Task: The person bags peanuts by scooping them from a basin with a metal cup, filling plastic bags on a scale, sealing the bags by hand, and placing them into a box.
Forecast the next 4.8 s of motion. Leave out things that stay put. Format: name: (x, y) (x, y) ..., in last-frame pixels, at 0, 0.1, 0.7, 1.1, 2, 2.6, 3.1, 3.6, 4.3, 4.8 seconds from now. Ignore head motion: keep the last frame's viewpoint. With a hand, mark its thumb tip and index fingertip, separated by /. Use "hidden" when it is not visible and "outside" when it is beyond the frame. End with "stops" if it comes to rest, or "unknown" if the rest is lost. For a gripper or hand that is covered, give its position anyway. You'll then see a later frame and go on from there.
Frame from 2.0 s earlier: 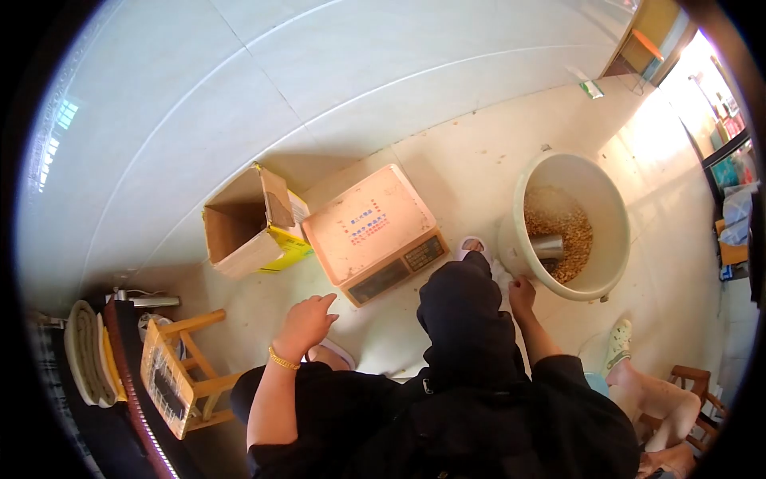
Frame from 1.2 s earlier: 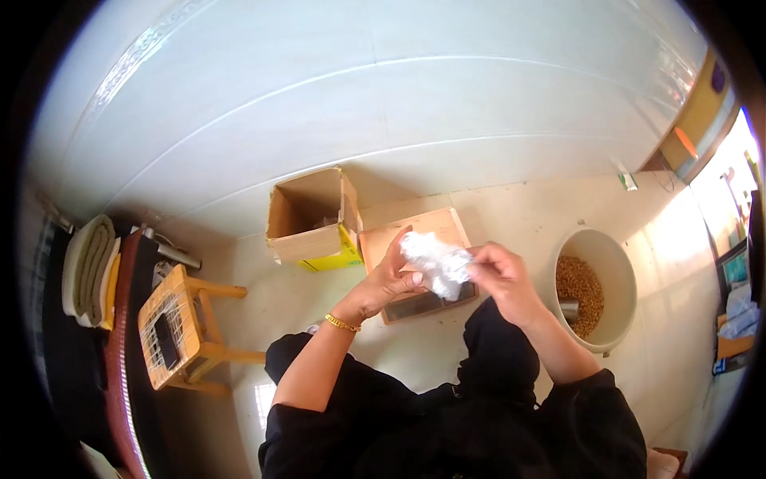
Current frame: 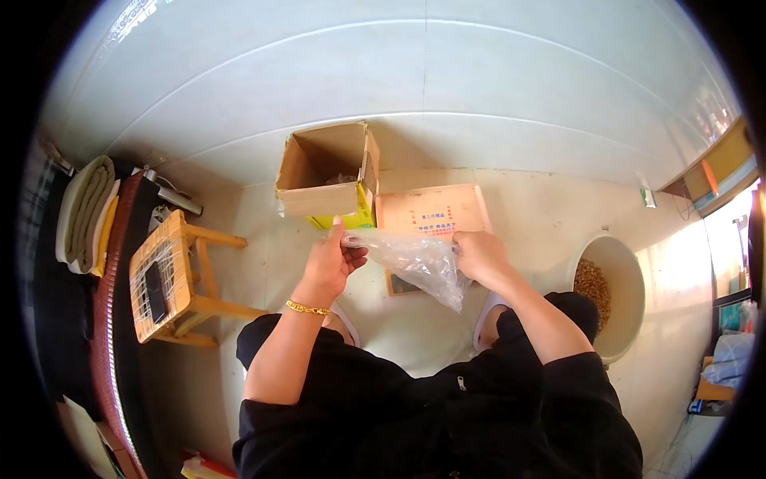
clear plastic bag: (419, 263) (422, 261) (404, 263) (415, 259) (432, 225) (409, 259) (401, 270) (429, 252) (428, 259) (417, 257)
left hand: (341, 218)/(350, 233) (346, 221)/(353, 235) (394, 228)/(401, 229) (377, 256)/(369, 239) (356, 225)/(362, 216) (388, 224)/(395, 234) (398, 227)/(407, 226) (398, 230)/(407, 229) (389, 229)/(399, 227) (395, 228)/(404, 227)
right hand: (465, 253)/(459, 245) (465, 248)/(462, 241) (428, 252)/(426, 250) (456, 223)/(451, 229) (489, 216)/(483, 219) (442, 258)/(440, 245) (424, 271)/(423, 261) (422, 258)/(411, 245) (435, 291)/(424, 270) (607, 216)/(607, 208)

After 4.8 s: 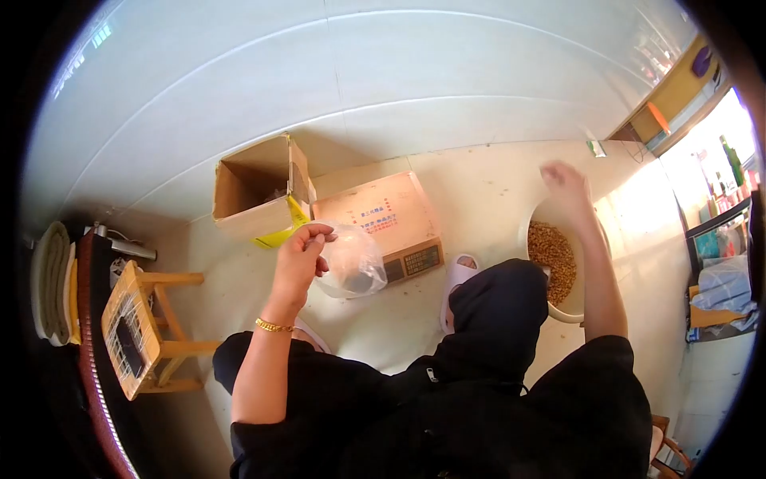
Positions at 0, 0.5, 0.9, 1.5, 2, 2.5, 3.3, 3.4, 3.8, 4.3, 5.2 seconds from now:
clear plastic bag: (349, 260) (342, 267) (369, 264) (370, 267) (366, 263) (384, 257) (366, 266) (366, 265) (364, 261) (339, 263) (368, 223)
metal cup with handle: (546, 277) (540, 270) (539, 270) (559, 247) (545, 254) (530, 261) (574, 245) (577, 231) (424, 208) (367, 254) (385, 208)
left hand: (321, 236)/(330, 233) (332, 233)/(341, 231) (342, 234)/(349, 232) (347, 232)/(354, 231) (350, 234)/(356, 234) (355, 231)/(361, 231) (344, 229)/(349, 227) (342, 228)/(348, 225) (327, 223)/(336, 216) (341, 239)/(354, 232) (357, 230)/(360, 228)
right hand: (545, 175)/(544, 168) (526, 285)/(528, 283) (525, 294)/(533, 299) (548, 266)/(551, 267) (523, 272)/(531, 277) (542, 268)/(537, 275) (590, 259)/(579, 262) (594, 247)/(581, 249) (472, 213)/(469, 230) (373, 235)/(378, 248) (383, 223)/(385, 226)

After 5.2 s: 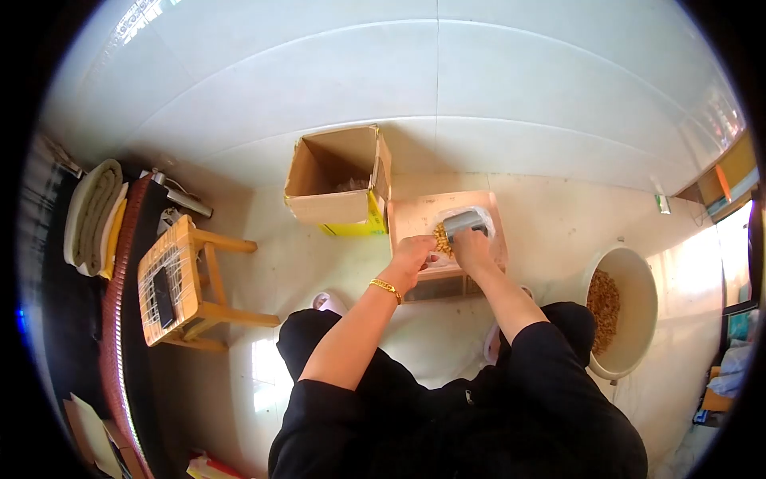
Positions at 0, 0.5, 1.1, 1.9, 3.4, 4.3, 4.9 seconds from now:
metal cup with handle: (464, 225) (481, 227) (460, 221) (613, 220) (615, 312) (463, 218) (477, 204)
left hand: (436, 242)/(438, 240) (438, 241)/(441, 238) (432, 216)/(434, 206) (425, 235)/(426, 228) (417, 237)/(419, 233) (428, 231)/(428, 226) (426, 231)/(424, 228)
right hand: (459, 239)/(459, 242) (476, 243)/(476, 244) (463, 256)/(464, 254) (645, 233)/(639, 243) (632, 317)/(628, 323) (456, 234)/(459, 232) (470, 219)/(476, 218)

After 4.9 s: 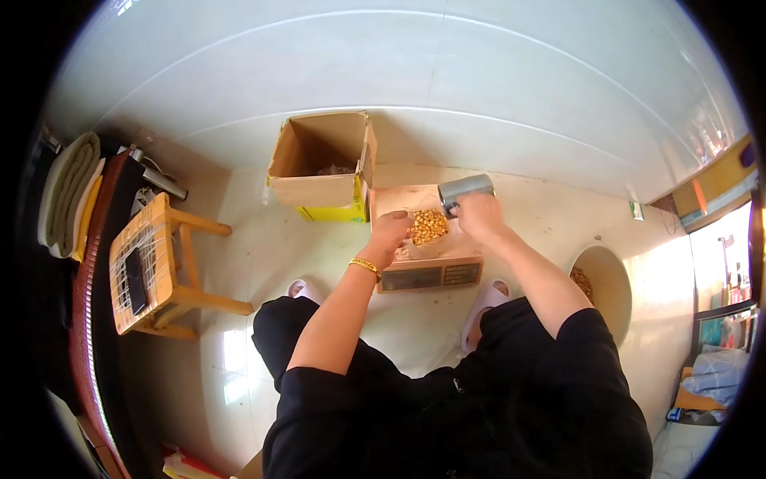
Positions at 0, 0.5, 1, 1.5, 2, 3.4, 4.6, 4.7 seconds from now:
clear plastic bag: (427, 228) (440, 227) (456, 225) (464, 227) (464, 227) (425, 221) stops
metal cup with handle: (466, 194) (481, 187) (493, 192) (486, 198) (422, 272) (418, 256) (423, 278) (421, 277)
left hand: (415, 218)/(411, 215) (411, 216)/(398, 204) (426, 227)/(416, 204) (393, 225)/(383, 218) (417, 257)/(421, 269) (414, 272)/(413, 292) (419, 291)/(413, 312) (416, 291)/(411, 312)
right hand: (458, 209)/(463, 208) (496, 181)/(495, 189) (503, 187)/(503, 192) (497, 192)/(493, 197) (431, 293)/(421, 278) (438, 202)/(438, 203) (427, 223)/(419, 213) (429, 222)/(422, 212)

